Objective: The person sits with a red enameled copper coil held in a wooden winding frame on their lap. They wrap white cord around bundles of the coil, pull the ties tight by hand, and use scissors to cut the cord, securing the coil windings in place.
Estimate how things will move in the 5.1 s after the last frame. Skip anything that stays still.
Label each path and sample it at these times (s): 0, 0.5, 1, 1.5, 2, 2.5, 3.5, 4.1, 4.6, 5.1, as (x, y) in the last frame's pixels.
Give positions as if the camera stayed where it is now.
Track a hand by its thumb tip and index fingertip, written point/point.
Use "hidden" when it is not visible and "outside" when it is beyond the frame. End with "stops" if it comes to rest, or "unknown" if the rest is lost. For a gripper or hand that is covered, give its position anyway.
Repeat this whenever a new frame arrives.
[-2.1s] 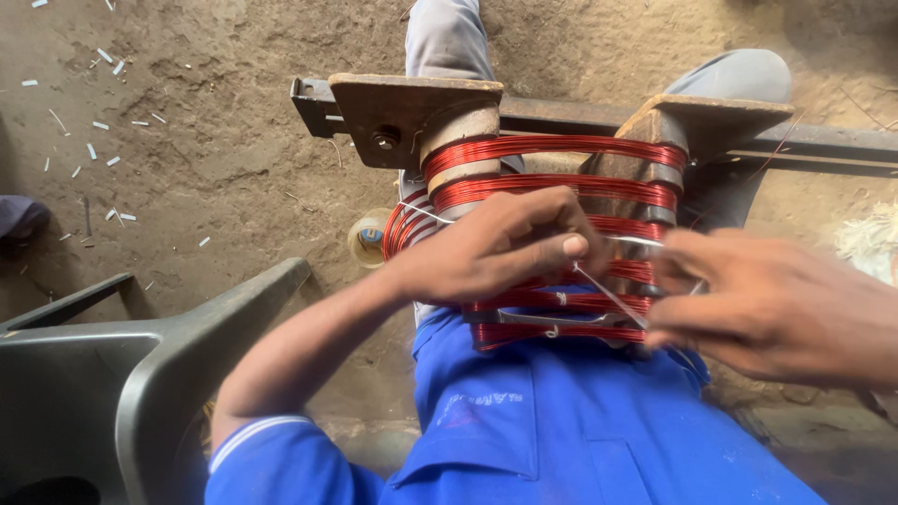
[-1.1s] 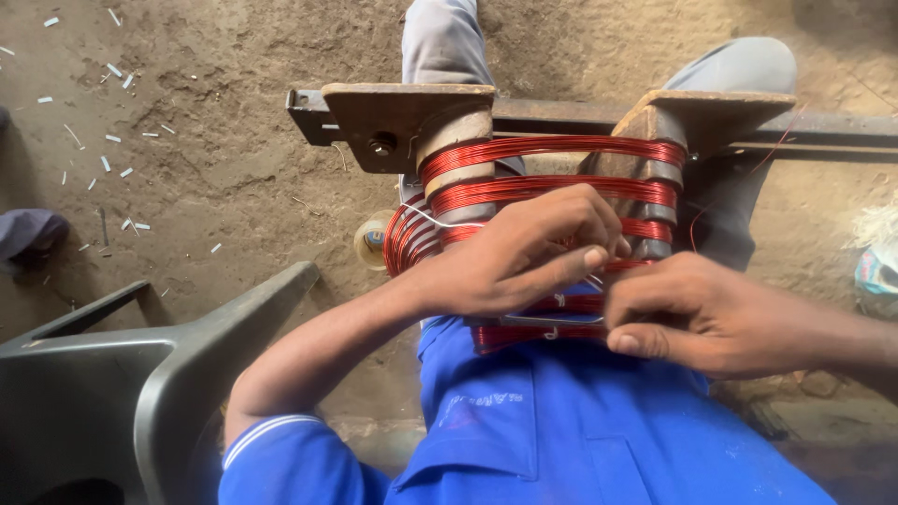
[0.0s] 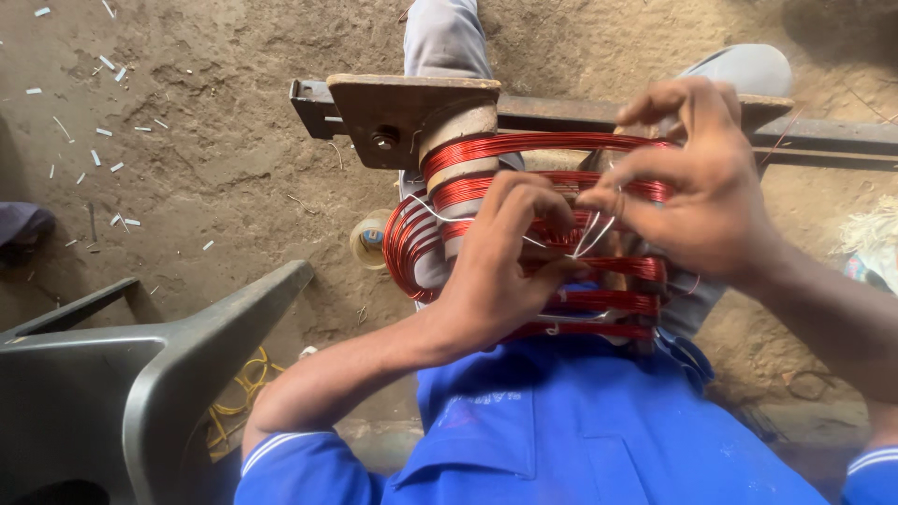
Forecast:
white cord: (586, 238) (591, 229) (573, 255) (586, 236) (584, 250) (583, 257) (597, 217) (577, 231) (586, 235) (576, 215)
blue-handled scissors: (685, 358) (685, 358) (685, 358) (685, 358) (685, 358) (685, 358) (667, 363) (706, 326) (749, 285) (678, 246)
left hand: (571, 261)/(576, 211) (564, 268)/(564, 237) (553, 270)/(567, 240) (558, 288)/(590, 256) (552, 289)/(568, 262) (552, 332)/(536, 313) (554, 280)/(583, 259) (538, 252)/(526, 239) (579, 226)/(592, 211) (589, 212)/(599, 199)
right hand: (587, 207)/(606, 186) (630, 388)/(630, 331) (589, 274)/(580, 250) (579, 275)/(580, 252) (594, 271)/(588, 253) (603, 261)/(619, 258) (664, 384)/(681, 363) (838, 399)/(801, 345) (772, 355)/(762, 283) (717, 321)/(702, 252)

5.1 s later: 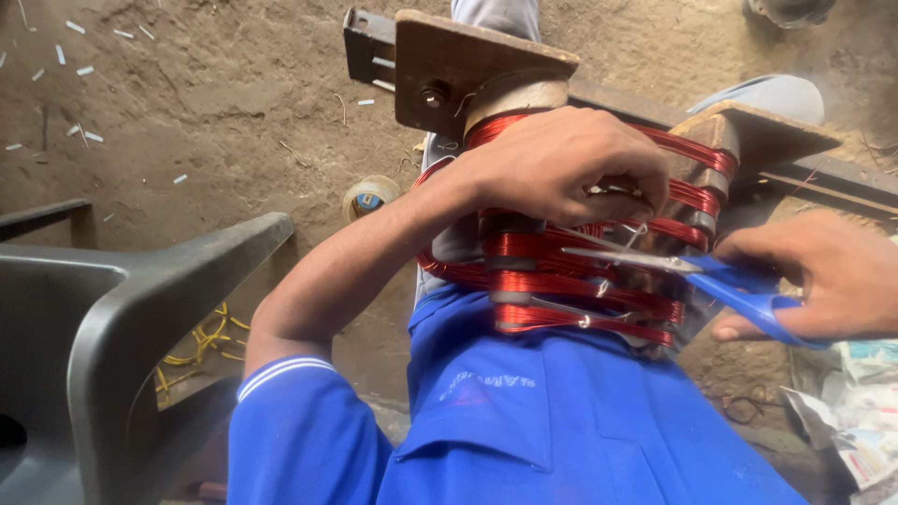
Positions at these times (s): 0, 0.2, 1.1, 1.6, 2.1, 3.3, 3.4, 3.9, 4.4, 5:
white cord: (617, 217) (618, 217) (651, 165) (696, 264) (603, 251) (609, 175) (605, 173) (617, 175) (605, 179) (617, 193)
blue-handled scissors: (688, 265) (684, 261) (656, 368) (696, 366) stops
left hand: (632, 217)/(643, 205) (635, 211)/(649, 199) (652, 135)/(649, 130) (701, 270)/(699, 249) (492, 279)/(497, 269) (565, 219)/(607, 182) (561, 217)/(603, 179) (581, 212)/(619, 179) (575, 231)/(602, 216) (595, 189)/(641, 167)
right hand: (716, 342)/(708, 274) (711, 335)/(711, 277) (668, 398)/(656, 359) (679, 238)/(693, 180) (649, 293)/(657, 269) (640, 211)/(615, 197) (644, 209)/(629, 203) (669, 220)/(677, 211) (646, 220)/(635, 202) (630, 239)/(614, 219)

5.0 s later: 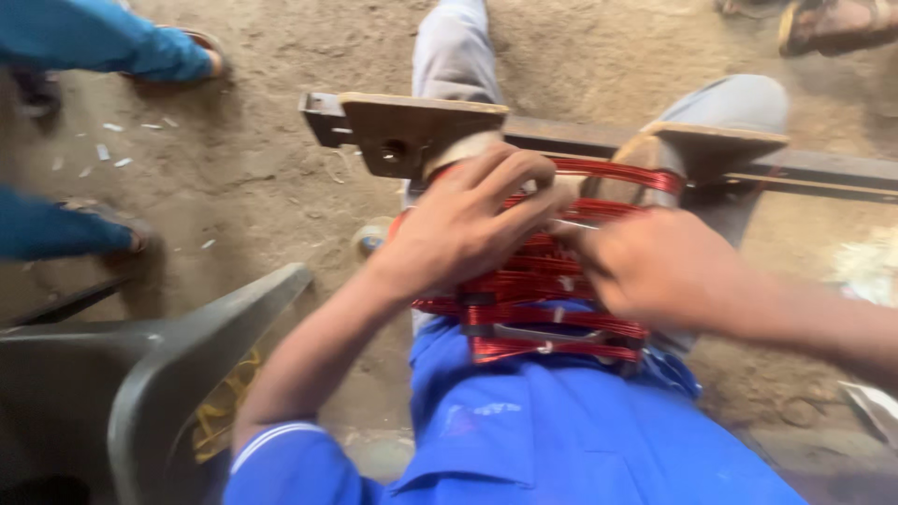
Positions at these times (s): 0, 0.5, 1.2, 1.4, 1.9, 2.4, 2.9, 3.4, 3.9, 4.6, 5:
white cord: (564, 224) (565, 241) (557, 230) (572, 242) (557, 226) (546, 212) (567, 238) (595, 235) (571, 224) (576, 214) (558, 228)
left hand: (534, 227)/(569, 204) (535, 275)/(566, 246) (548, 235)/(556, 208) (551, 241)/(552, 202) (540, 246)/(527, 217) (551, 259)/(552, 235) (548, 221)/(539, 213) (572, 224)/(574, 199) (540, 242)/(559, 214) (540, 255)/(546, 226) (535, 252)/(534, 229)
right hand: (589, 263)/(575, 245) (572, 247)/(555, 244) (564, 275)/(560, 256) (584, 263)/(580, 240) (568, 252)/(564, 228) (576, 250)/(573, 239) (604, 283)/(614, 278) (608, 244)/(587, 226) (588, 222)/(595, 201) (574, 228)/(579, 191) (574, 232)/(562, 208)

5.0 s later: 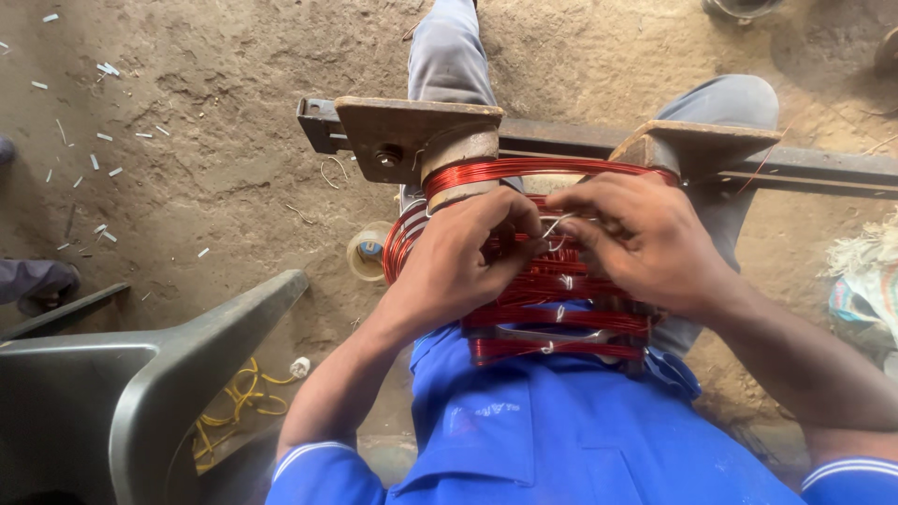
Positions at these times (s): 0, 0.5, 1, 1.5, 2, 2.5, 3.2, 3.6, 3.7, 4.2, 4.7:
white cord: (554, 227) (562, 219) (564, 226) (540, 214) (560, 245) (559, 247) (581, 241) (609, 231) (611, 225) (596, 236) (580, 227)
left hand: (533, 252)/(531, 229) (554, 239)/(547, 189) (553, 245)/(537, 218) (583, 258)/(580, 222) (531, 216)/(540, 204) (520, 229)/(542, 222) (556, 219)/(561, 205) (546, 228)/(558, 210) (544, 231)/(560, 213) (543, 239)/(557, 217) (548, 270)/(565, 243)
right hand: (570, 231)/(558, 208) (588, 232)/(581, 219) (584, 230)/(578, 209) (597, 233)/(594, 223) (614, 325)/(605, 314) (593, 287)/(612, 302) (634, 288)/(617, 269) (686, 253)/(668, 224) (685, 253)/(674, 237) (678, 292)/(669, 266) (604, 256)/(572, 219)

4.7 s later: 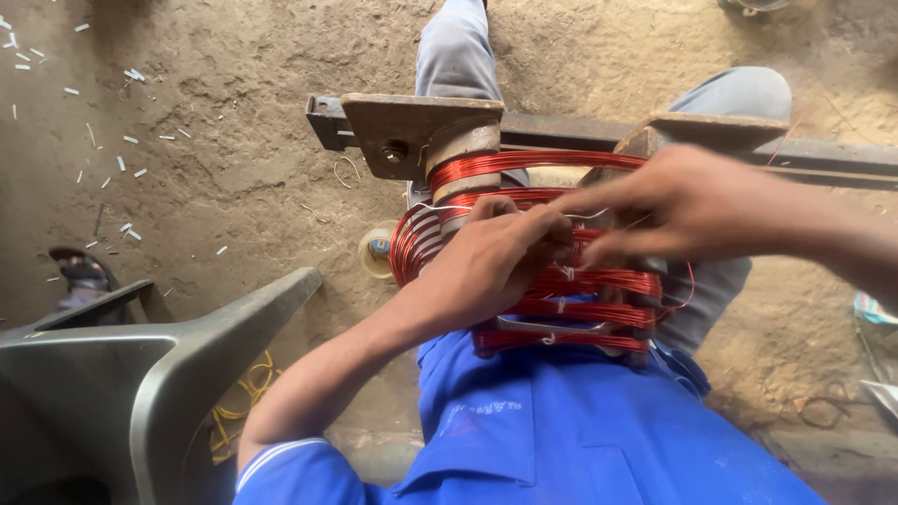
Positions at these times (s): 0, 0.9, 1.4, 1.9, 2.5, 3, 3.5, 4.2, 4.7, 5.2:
white cord: (582, 217) (566, 218) (558, 222) (584, 214) (555, 232) (554, 234) (555, 234) (559, 233) (559, 218) (567, 198)
left hand: (551, 260)/(567, 233) (542, 272)/(556, 254) (547, 269)/(577, 245) (551, 251)/(555, 237) (533, 245)/(549, 223) (545, 257)/(548, 231) (549, 241)/(543, 224) (521, 282)/(517, 275) (501, 241)/(500, 212) (537, 250)/(545, 236)
right hand: (607, 247)/(576, 211) (568, 213)/(584, 206) (560, 214)/(586, 218) (574, 263)/(588, 225) (576, 247)/(564, 223) (559, 241)/(579, 233) (564, 235)/(566, 223) (575, 213)/(600, 221) (727, 267)/(747, 263) (675, 417)/(661, 376)

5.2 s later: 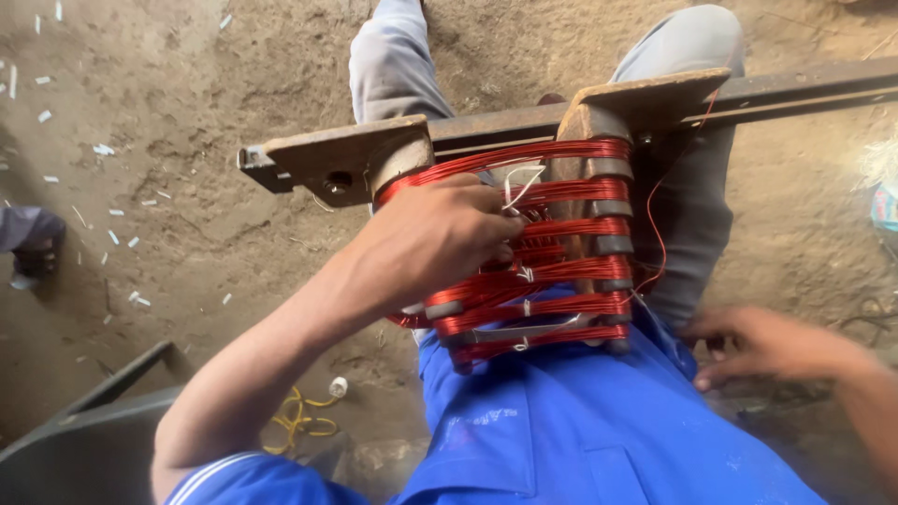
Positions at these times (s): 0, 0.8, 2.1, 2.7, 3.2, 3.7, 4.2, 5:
white cord: (519, 189) (496, 199) (512, 197) (479, 157) (523, 185) (538, 282) (522, 184) (627, 198)
blue-handled scissors: (673, 344) (806, 284) (593, 214) (814, 336) (688, 350) stops
left hand: (500, 250)/(506, 233) (512, 197)/(523, 187) (526, 166)/(532, 161) (490, 126)/(492, 121) (559, 180)/(559, 165) (460, 279)/(475, 267) (492, 164)/(463, 119) (572, 260)/(571, 187)
right hand: (693, 379)/(674, 338) (828, 328)/(797, 270) (683, 245)/(709, 209) (812, 378)/(798, 356) (725, 344)/(689, 290) (633, 257)/(631, 229) (576, 191)/(572, 170) (682, 105)/(670, 81)

